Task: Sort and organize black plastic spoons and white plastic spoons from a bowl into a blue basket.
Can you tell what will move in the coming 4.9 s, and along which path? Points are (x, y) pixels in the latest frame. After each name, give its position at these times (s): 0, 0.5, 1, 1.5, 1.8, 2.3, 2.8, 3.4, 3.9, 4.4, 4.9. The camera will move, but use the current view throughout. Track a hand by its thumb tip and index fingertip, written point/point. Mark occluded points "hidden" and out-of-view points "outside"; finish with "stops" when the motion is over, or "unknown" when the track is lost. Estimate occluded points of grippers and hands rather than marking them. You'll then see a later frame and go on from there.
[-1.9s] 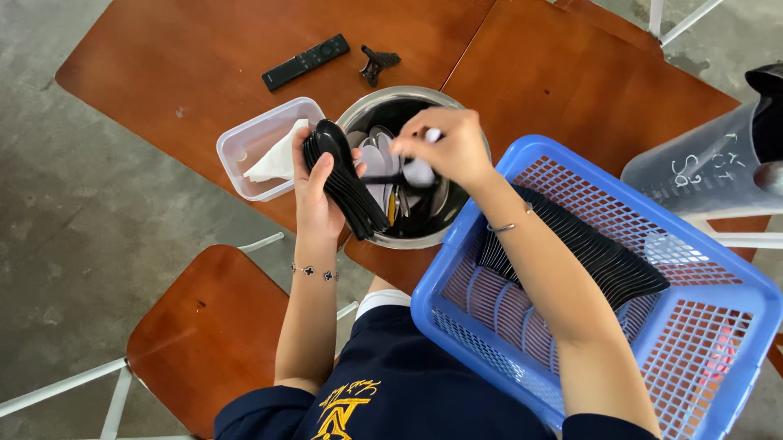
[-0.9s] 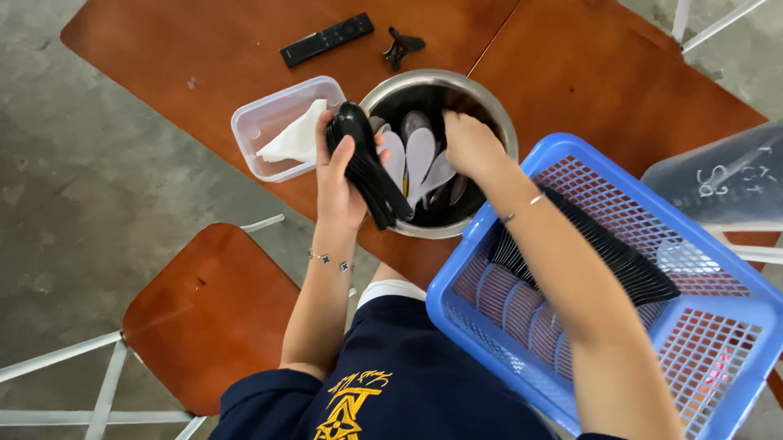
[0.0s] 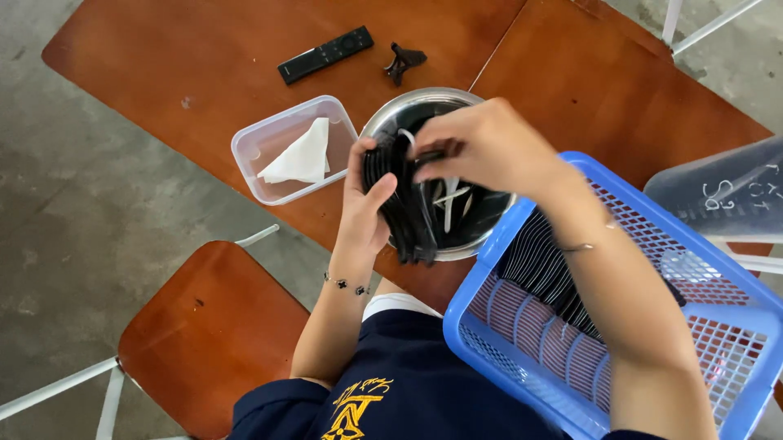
stack of black spoons: (405, 198) (383, 189) (361, 179) (401, 203) (380, 198) (385, 197) (432, 200) (403, 200) (411, 217) (387, 197) (402, 196)
black plastic spoon: hidden hidden (437, 106) (418, 193) hidden hidden hidden hidden hidden hidden hidden
black plastic spoon: hidden hidden hidden hidden hidden hidden hidden (461, 147) (423, 214) hidden hidden
left hand: (393, 178)/(374, 142) (386, 177)/(350, 135) (371, 168)/(324, 139) (378, 181)/(363, 136) (352, 173)/(360, 144) (359, 171)/(354, 138) (408, 172)/(405, 140) (388, 177)/(362, 144) (381, 178)/(404, 161) (366, 177)/(383, 158) (363, 181)/(367, 138)
right hand: (427, 175)/(416, 148) (420, 121)/(435, 123) (451, 100)/(450, 79) (402, 146)/(400, 122) (444, 153)/(437, 147) (474, 120)/(472, 119) (479, 172)/(467, 167) (493, 127)/(476, 117) (414, 178)/(411, 162) (474, 193)/(456, 179) (474, 200)/(448, 172)

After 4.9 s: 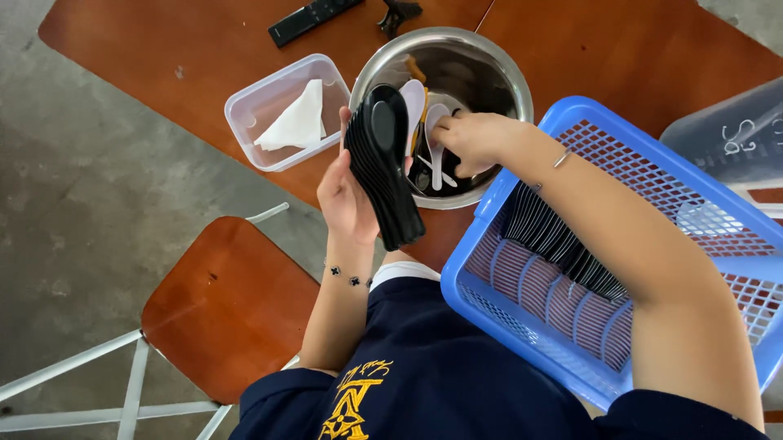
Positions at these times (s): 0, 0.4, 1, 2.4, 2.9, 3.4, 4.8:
stack of black spoons: (385, 165) (386, 165) (388, 168) (729, 301) (710, 227) (685, 200) (698, 237)
small bunch of black spoons: hidden hidden hidden outside outside (744, 289) (736, 287)
left hand: (344, 152)/(346, 107) (345, 150)/(348, 110) (360, 155)/(358, 112) (747, 316)/outside (764, 233)/(782, 187) (727, 202)/(738, 153) (739, 242)/(755, 198)
right hand: (469, 169)/(441, 141) (464, 152)/(440, 139) (500, 143)/(480, 124) (715, 310)/(716, 296) (702, 280)/(717, 274) (698, 264)/(687, 269) (686, 283)/(689, 254)

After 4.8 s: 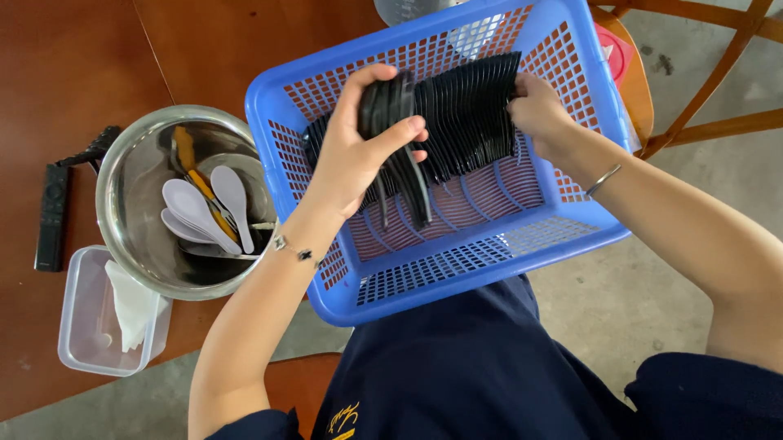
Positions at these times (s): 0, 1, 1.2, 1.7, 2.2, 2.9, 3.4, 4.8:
stack of black spoons: (398, 144) (476, 135) (441, 178) (419, 205) (467, 157) (399, 176) (390, 187) (393, 257)
black plastic spoon: hidden hidden hidden hidden (484, 156) (542, 88) (535, 105) (530, 102)
left hand: (416, 122)/(396, 74) (499, 106)/(494, 71) (462, 151)/(458, 111) (429, 169)/(427, 129) (480, 117)/(471, 77) (401, 137)/(393, 101) (391, 148)/(387, 115) (206, 278)/(207, 248)
right hand: (510, 111)/(491, 86) (531, 110)/(551, 83) (530, 109)/(543, 62) (546, 118)/(563, 63) (493, 132)/(491, 127) (556, 114)/(562, 108) (547, 105)/(554, 83) (414, 264)/(389, 245)

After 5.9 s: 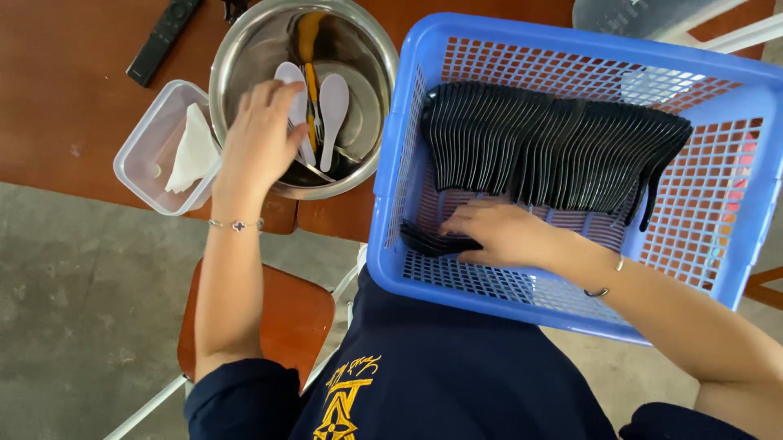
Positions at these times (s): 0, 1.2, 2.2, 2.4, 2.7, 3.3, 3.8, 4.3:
stack of black spoons: (437, 242) (410, 248) stops
stack of white spoons: (294, 104) (290, 51) (207, 145) (182, 171) (194, 195) (205, 204) (222, 209) (261, 212)
white plastic spoon: (332, 115) (341, 103) (268, 101) (268, 101) (268, 101) (279, 97) (204, 121) (163, 238)
white plastic spoon: hidden (352, 130) (352, 130) (352, 130) (352, 130) (355, 105) (294, 105) (259, 208)
left hand: (307, 128)/(300, 86) (299, 66)/(272, 37) (204, 122)/(217, 114) (181, 159)/(178, 142) (206, 178)/(196, 167) (210, 196)/(201, 173) (225, 189)/(203, 171) (230, 186)/(265, 162)
right hand: (462, 261)/(447, 232) (434, 175)/(425, 142) (259, 131)/(233, 93) (326, 122)/(314, 101) (369, 116)/(351, 108) (332, 70)/(321, 75) (271, 60)/(249, 62) (201, 182)/(145, 189)

